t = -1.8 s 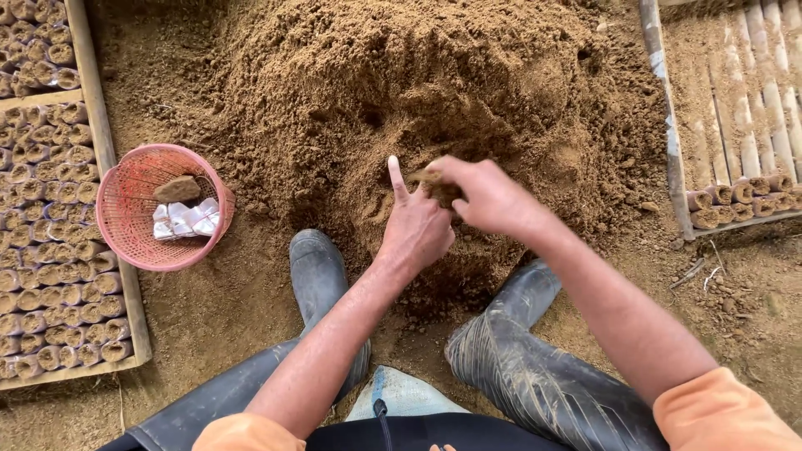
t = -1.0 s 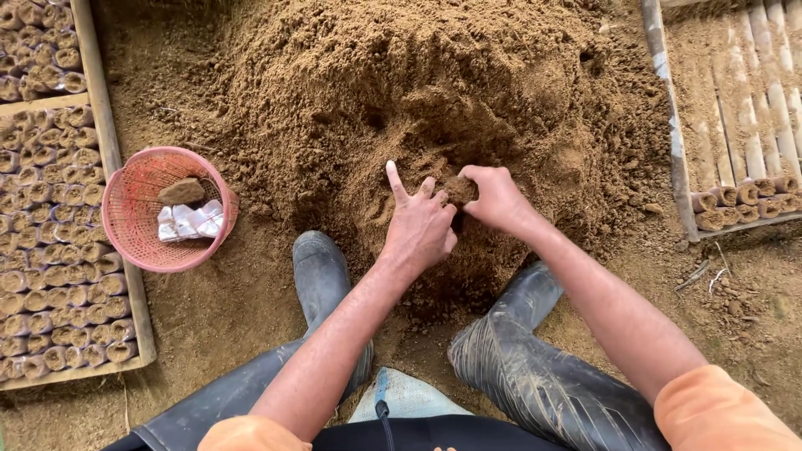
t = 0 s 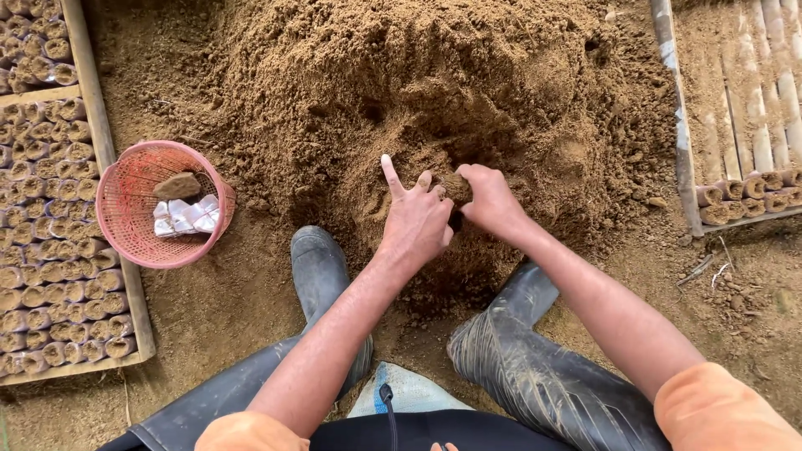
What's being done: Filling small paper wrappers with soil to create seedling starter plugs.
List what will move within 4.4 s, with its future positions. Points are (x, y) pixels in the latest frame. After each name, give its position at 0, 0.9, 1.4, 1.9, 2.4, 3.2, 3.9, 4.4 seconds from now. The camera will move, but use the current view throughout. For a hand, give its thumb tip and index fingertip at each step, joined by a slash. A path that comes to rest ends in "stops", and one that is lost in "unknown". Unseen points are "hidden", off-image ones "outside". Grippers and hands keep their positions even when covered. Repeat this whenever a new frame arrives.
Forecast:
small soil-filled wrapper tube: hidden (439, 189) (440, 191) (440, 192) (439, 191) (440, 191) (392, 150) (441, 189)
left hand: (443, 224)/(441, 208) (438, 216)/(438, 210) (434, 215)/(440, 201) (438, 218)/(437, 211) (440, 221)/(438, 211) (444, 221)/(436, 213) (416, 186)/(404, 181) (449, 228)/(437, 221)
right hand: (470, 211)/(457, 182) (475, 220)/(466, 169) (459, 199)/(440, 161) (480, 186)/(471, 172) (454, 178)/(455, 184) (518, 129)/(512, 129) (431, 218)/(431, 167) (456, 193)/(445, 167)

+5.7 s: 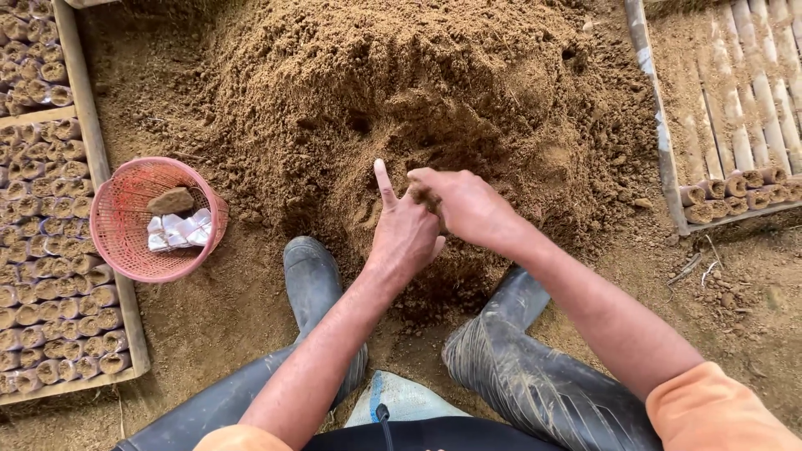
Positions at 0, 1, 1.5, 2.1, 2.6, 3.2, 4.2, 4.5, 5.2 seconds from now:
small soil-filled wrapper tube: hidden (428, 198) (432, 187) (437, 171) (452, 164) (394, 173) (434, 183) (440, 182) (442, 184)
left hand: (438, 231)/(422, 220) (440, 235)/(418, 228) (434, 230)/(422, 220) (400, 175)/(430, 185) (420, 139)/(465, 147) (368, 151)/(401, 151) (420, 160)/(444, 169) (430, 154)/(451, 165) (443, 152)/(455, 173)
right hand: (443, 208)/(412, 181) (446, 204)/(432, 175) (438, 200)/(402, 165) (448, 185)/(439, 170) (505, 161)/(481, 138) (454, 173)/(463, 148) (455, 165)/(442, 150) (465, 173)/(444, 161) (468, 174)/(453, 174)

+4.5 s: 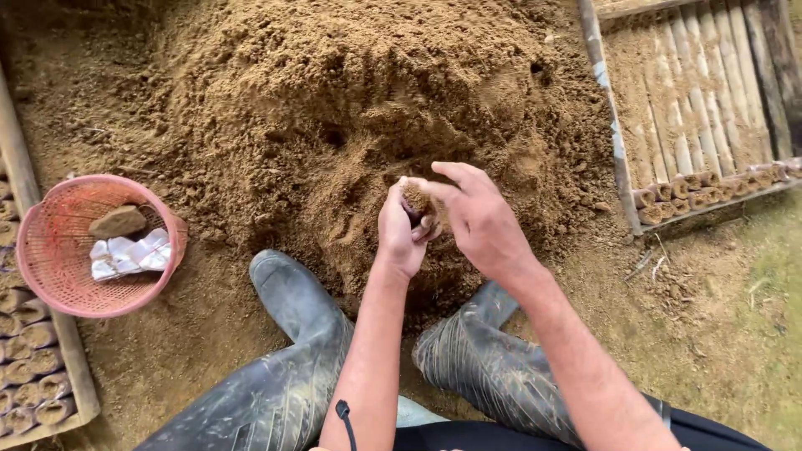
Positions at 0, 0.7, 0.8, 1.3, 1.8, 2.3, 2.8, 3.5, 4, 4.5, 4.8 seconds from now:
small soil-filled wrapper tube: (416, 203) (421, 207) (423, 205) (424, 201) (415, 205) (362, 200) (379, 203) (420, 205) (409, 201) stops
left hand: (405, 174)/(427, 185) (421, 175)/(434, 196) (421, 173)/(437, 194) (418, 174)/(437, 191) (413, 172)/(434, 187) (351, 169)/(372, 183) (373, 179)/(387, 188) (406, 178)/(428, 189) (401, 180)/(419, 192) (393, 182)/(415, 189) (394, 184)/(413, 193)
right hand: (444, 197)/(423, 185) (448, 199)/(433, 199) (448, 203)/(432, 206) (455, 202)/(428, 202) (456, 207)/(413, 193) (403, 250)/(399, 216) (463, 189)/(453, 176) (461, 197)/(446, 157) (435, 228)/(407, 185) (433, 227)/(403, 189) (428, 226)/(402, 188)

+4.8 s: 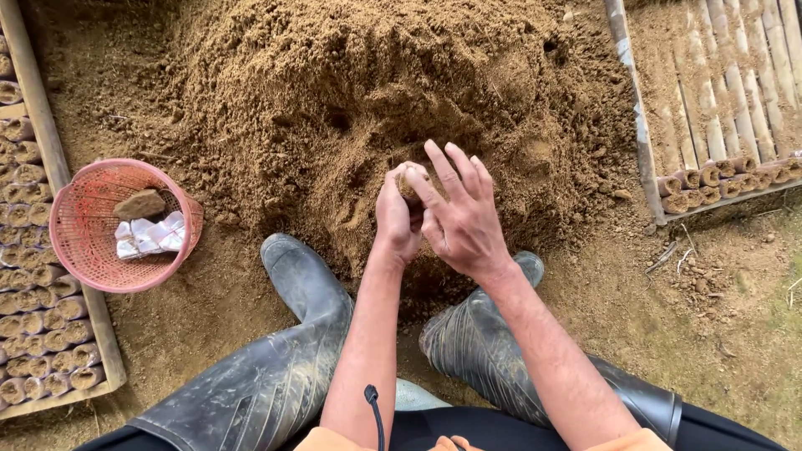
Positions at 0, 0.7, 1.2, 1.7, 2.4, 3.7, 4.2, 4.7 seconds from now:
small soil-filled wrapper tube: (410, 185) (373, 179) (385, 180) (415, 183) (409, 185) (411, 186) (408, 184) (402, 183)
left hand: (400, 167)/(420, 177) (360, 155)/(389, 169) (376, 155)/(400, 175) (393, 164)/(415, 167) (401, 162)/(421, 171) (411, 158)/(421, 173) (399, 155)/(420, 168) (393, 155)/(416, 169)
right hand: (434, 209)/(407, 171) (440, 202)/(428, 192) (483, 160)/(459, 155) (442, 178)/(425, 142) (413, 201)/(403, 171) (416, 201)/(419, 198) (434, 190)/(414, 181) (447, 199)/(396, 172)

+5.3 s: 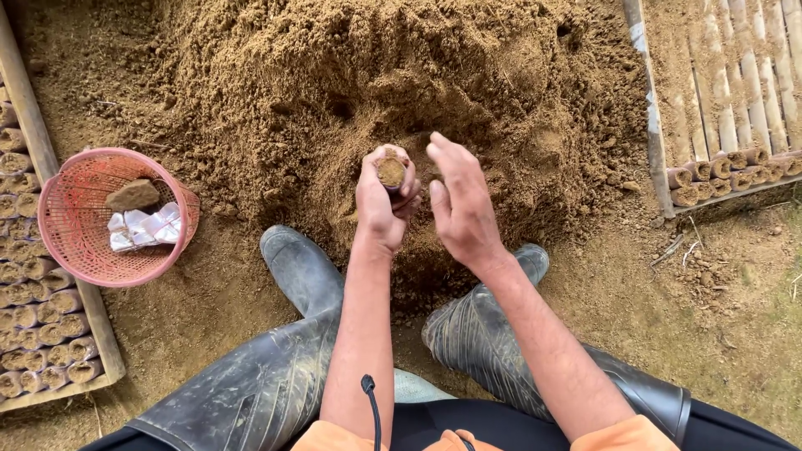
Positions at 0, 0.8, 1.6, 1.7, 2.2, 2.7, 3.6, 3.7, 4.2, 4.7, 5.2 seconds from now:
small soil-filled wrapper tube: (391, 173) (386, 167) (407, 172) (408, 171) (406, 171) (403, 172) (398, 171) (400, 170) (400, 170) (370, 169) (363, 170)
left hand: (375, 147)/(404, 162) (376, 146)/(398, 156) (395, 148)/(419, 153) (395, 149)/(419, 152) (394, 152)/(416, 153) (390, 151)/(413, 159) (387, 155)/(410, 161) (388, 153)/(408, 157) (392, 152)/(412, 158) (354, 147)/(383, 153) (352, 147)/(378, 156)
right hand: (434, 183)/(425, 146) (486, 153)/(463, 143) (410, 193)/(408, 146) (411, 195)/(413, 147) (407, 201)/(392, 167) (405, 200)/(396, 159) (404, 201)/(392, 164) (403, 202)/(393, 165) (406, 203)/(395, 160) (419, 191)/(427, 146) (455, 168)/(450, 148)

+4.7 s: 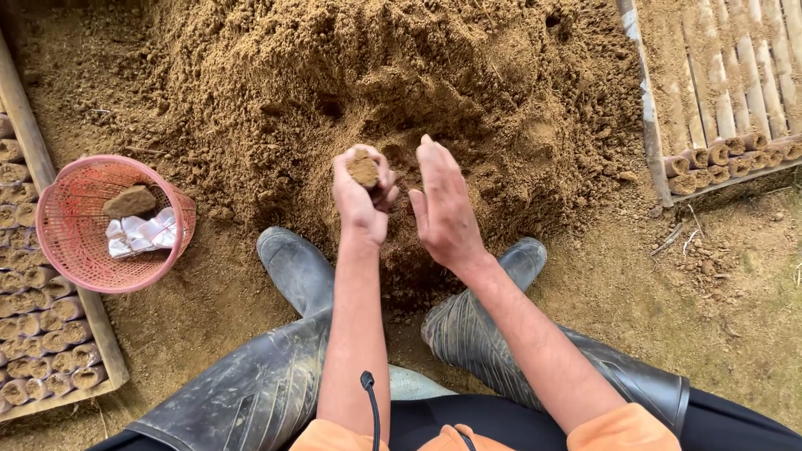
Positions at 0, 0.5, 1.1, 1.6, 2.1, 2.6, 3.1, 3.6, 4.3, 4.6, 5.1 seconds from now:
small soil-filled wrapper tube: (363, 170) (357, 172) (385, 168) (402, 168) (401, 165) (400, 158) (397, 164) (398, 162) (359, 161) (376, 165) (408, 168)
left hand: (347, 149)/(376, 154) (345, 149)/(371, 157) (368, 150)/(397, 157) (390, 147)/(414, 147) (385, 148)/(410, 155) (381, 141)/(412, 146) (382, 145)/(398, 151) (379, 144)/(401, 151) (338, 141)/(370, 145) (362, 144)/(385, 148) (390, 150)/(414, 154)
right hand: (413, 191)/(419, 145) (450, 166)/(444, 146) (484, 134)/(453, 114) (409, 187)/(395, 142) (403, 185)/(391, 157) (396, 183)/(385, 159) (397, 182)/(396, 154) (396, 183)/(389, 154) (454, 159)/(451, 139) (474, 138)/(451, 134) (452, 167)/(465, 107)

